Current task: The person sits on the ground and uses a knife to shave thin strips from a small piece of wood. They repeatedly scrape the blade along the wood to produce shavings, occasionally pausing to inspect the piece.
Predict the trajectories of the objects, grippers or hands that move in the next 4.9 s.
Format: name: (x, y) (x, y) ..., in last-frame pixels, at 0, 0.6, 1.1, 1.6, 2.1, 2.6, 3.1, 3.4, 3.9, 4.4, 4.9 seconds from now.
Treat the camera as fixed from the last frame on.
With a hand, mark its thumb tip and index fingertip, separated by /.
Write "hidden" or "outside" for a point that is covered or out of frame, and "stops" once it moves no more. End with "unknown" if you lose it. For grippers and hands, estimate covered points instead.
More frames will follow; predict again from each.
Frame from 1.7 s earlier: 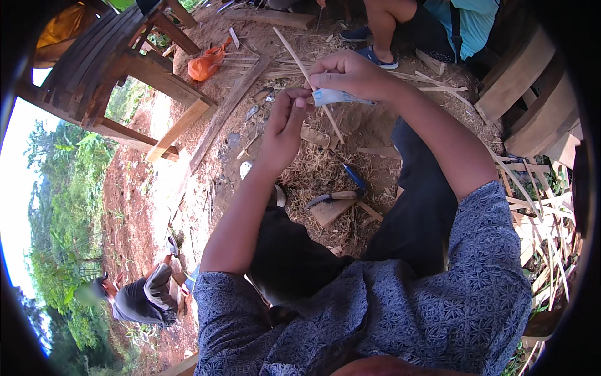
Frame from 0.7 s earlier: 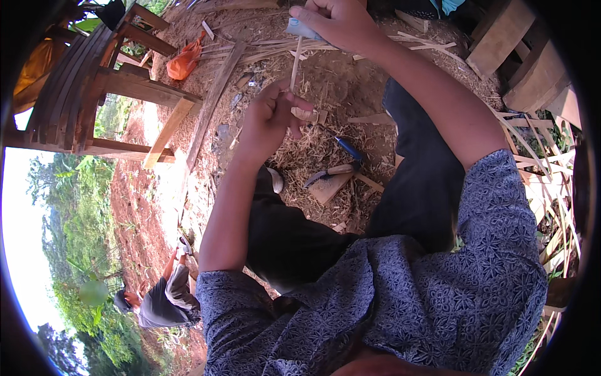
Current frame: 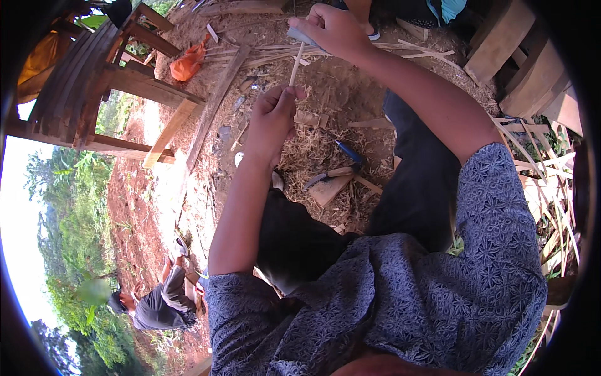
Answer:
thin bamboo stick: (299, 58) (297, 69) (292, 59) (305, 58) (302, 52) (307, 49) (300, 47) (301, 46) (300, 53) (296, 51) (295, 51)
light blue sandpaper piece: (301, 36) (294, 47) (288, 65) (314, 45) (310, 42) (312, 73) (312, 36) (315, 36) (306, 23) (306, 62) (302, 75)
right hand: (294, 25)/(319, 28) (285, 33)/(304, 40) (274, 61)/(283, 54) (289, 40)/(296, 43) (285, 25)/(298, 43) (282, 53)/(300, 61) (287, 23)/(306, 41) (284, 26)/(302, 40) (287, 24)/(306, 36) (280, 44)/(300, 54) (277, 59)/(302, 66)

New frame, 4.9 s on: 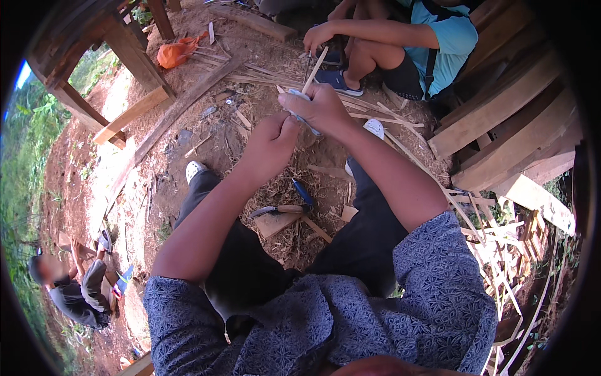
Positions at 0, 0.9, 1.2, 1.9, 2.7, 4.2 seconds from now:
thin bamboo stick: (308, 83) (310, 84) (312, 85) (323, 77) (323, 76) (313, 69)
light blue sandpaper piece: (301, 106) (319, 76) (330, 60) (378, 65) (377, 74) (360, 78)
left hand: (294, 120)/(295, 135) (298, 116)/(292, 123) (299, 115)/(295, 117) (302, 118)/(301, 116) (298, 112)/(302, 134) (284, 99)/(291, 120)
right hand: (289, 83)/(304, 99) (303, 69)/(315, 84) (315, 50)/(323, 71) (386, 27)/(372, 55) (368, 39)/(362, 48) (353, 50)/(343, 59)

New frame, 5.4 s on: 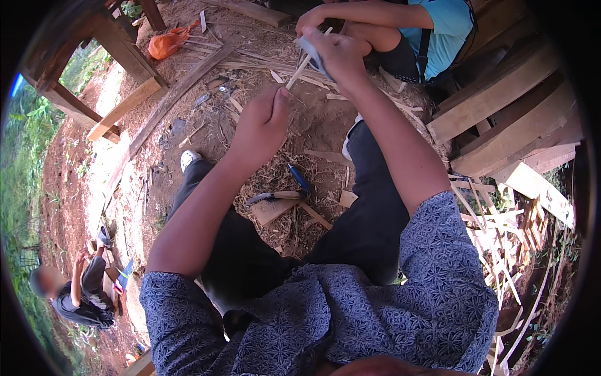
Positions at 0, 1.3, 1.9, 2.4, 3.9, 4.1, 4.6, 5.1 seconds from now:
thin bamboo stick: (303, 66) (288, 55) (290, 72) (290, 69) (294, 78) (290, 71) (316, 54) (308, 61)
light blue sandpaper piece: (313, 55) (282, 77) (303, 43) (297, 63) (308, 56) (304, 46) (318, 76) (319, 58)
left hand: (285, 93)/(284, 107) (293, 108)/(272, 107) (301, 97)/(281, 107) (300, 94)/(286, 106) (290, 96)/(289, 113) (288, 94)/(289, 109) (296, 93)/(295, 105) (303, 89)/(299, 101)
right hand: (303, 36)/(314, 65) (269, 52)/(292, 73) (277, 47)/(301, 68) (280, 47)/(300, 64) (293, 38)/(309, 65) (289, 35)/(309, 62) (301, 45)/(304, 53) (318, 39)/(318, 43)

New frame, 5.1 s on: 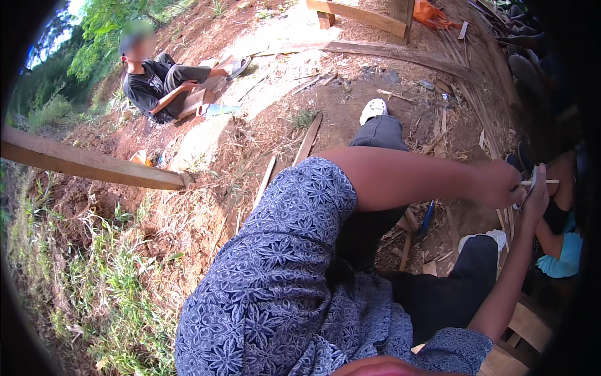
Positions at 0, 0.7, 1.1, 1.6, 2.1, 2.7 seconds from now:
light blue sandpaper piece: (531, 184) (546, 187) (540, 185) (540, 181) (537, 179) (544, 179)
right hand: (544, 176)/(538, 174) (552, 170)/(543, 171) (552, 167)/(542, 167) (543, 177)/(532, 187) (544, 174)/(531, 188) (557, 169)/(536, 184)

